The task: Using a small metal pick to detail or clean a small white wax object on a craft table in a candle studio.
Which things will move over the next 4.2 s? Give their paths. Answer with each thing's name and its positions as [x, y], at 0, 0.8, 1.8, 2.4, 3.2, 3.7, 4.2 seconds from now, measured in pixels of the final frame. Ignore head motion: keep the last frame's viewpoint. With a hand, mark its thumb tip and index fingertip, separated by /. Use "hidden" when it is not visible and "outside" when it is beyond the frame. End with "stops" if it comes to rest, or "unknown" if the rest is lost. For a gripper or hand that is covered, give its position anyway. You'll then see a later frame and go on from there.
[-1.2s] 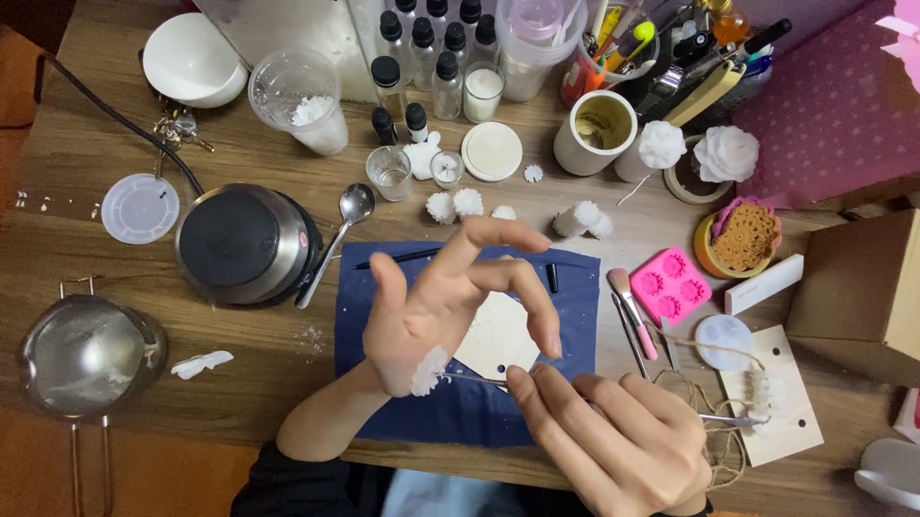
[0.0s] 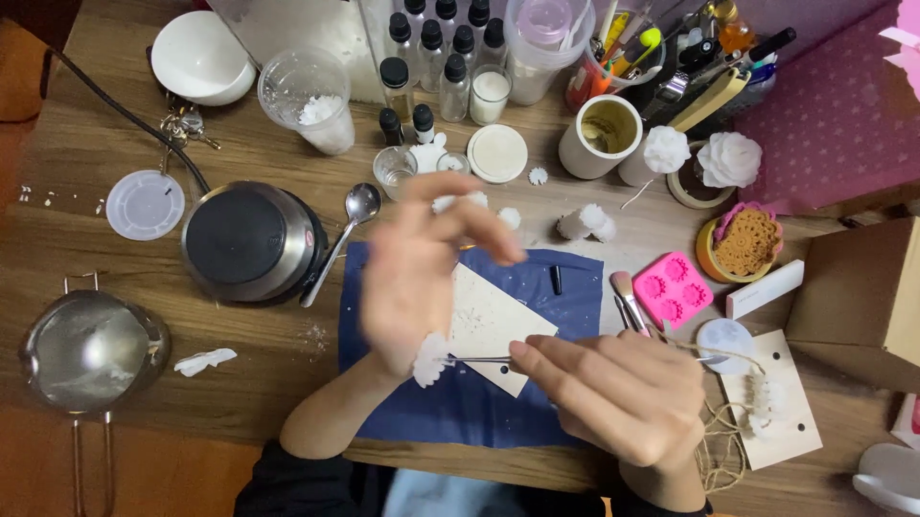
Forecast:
thin white wax flower piece: [430, 360] [447, 365] [437, 354] [452, 366] [434, 354] [437, 365] hidden
left hand: [381, 236]/[476, 196] [386, 335]/[531, 265] [361, 225]/[493, 201] [389, 477]/[518, 336] [354, 228]/[482, 190] [367, 253]/[497, 211] [367, 506]/[481, 394]
right hand: [542, 368]/[518, 347] [546, 380]/[533, 356] [525, 348]/[527, 341] [559, 340]/[527, 357] [520, 351]/[522, 337] [534, 363]/[525, 354] [555, 360]/[526, 367]

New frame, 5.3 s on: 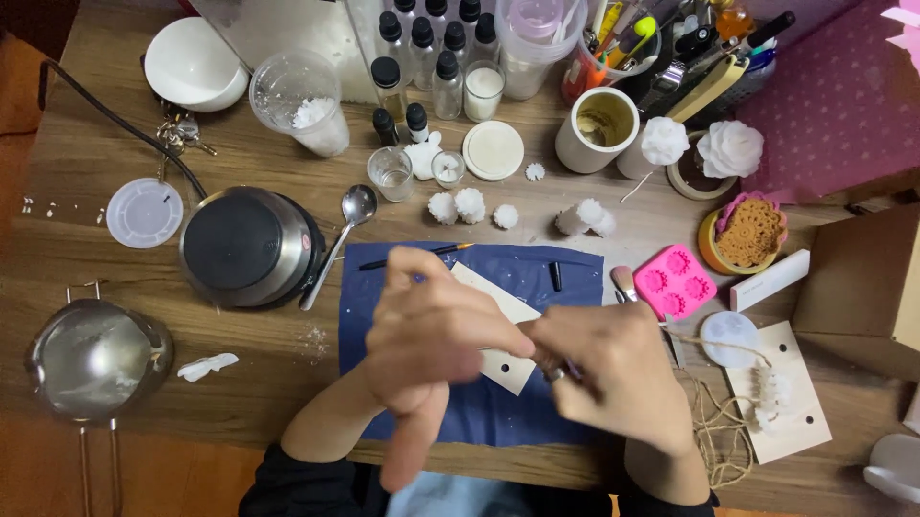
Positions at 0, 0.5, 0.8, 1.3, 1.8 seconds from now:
thin metal pick tool: hidden [484, 333] [483, 353] [480, 345] [485, 337]
left hand: [378, 506]/[495, 354] [312, 228]/[398, 176] [339, 205]/[439, 176] [337, 232]/[449, 190] [333, 392]/[456, 241]
right hand: [561, 363]/[555, 371] [504, 341]/[504, 317] [518, 351]/[510, 339] [507, 350]/[513, 333] [520, 333]/[509, 332]

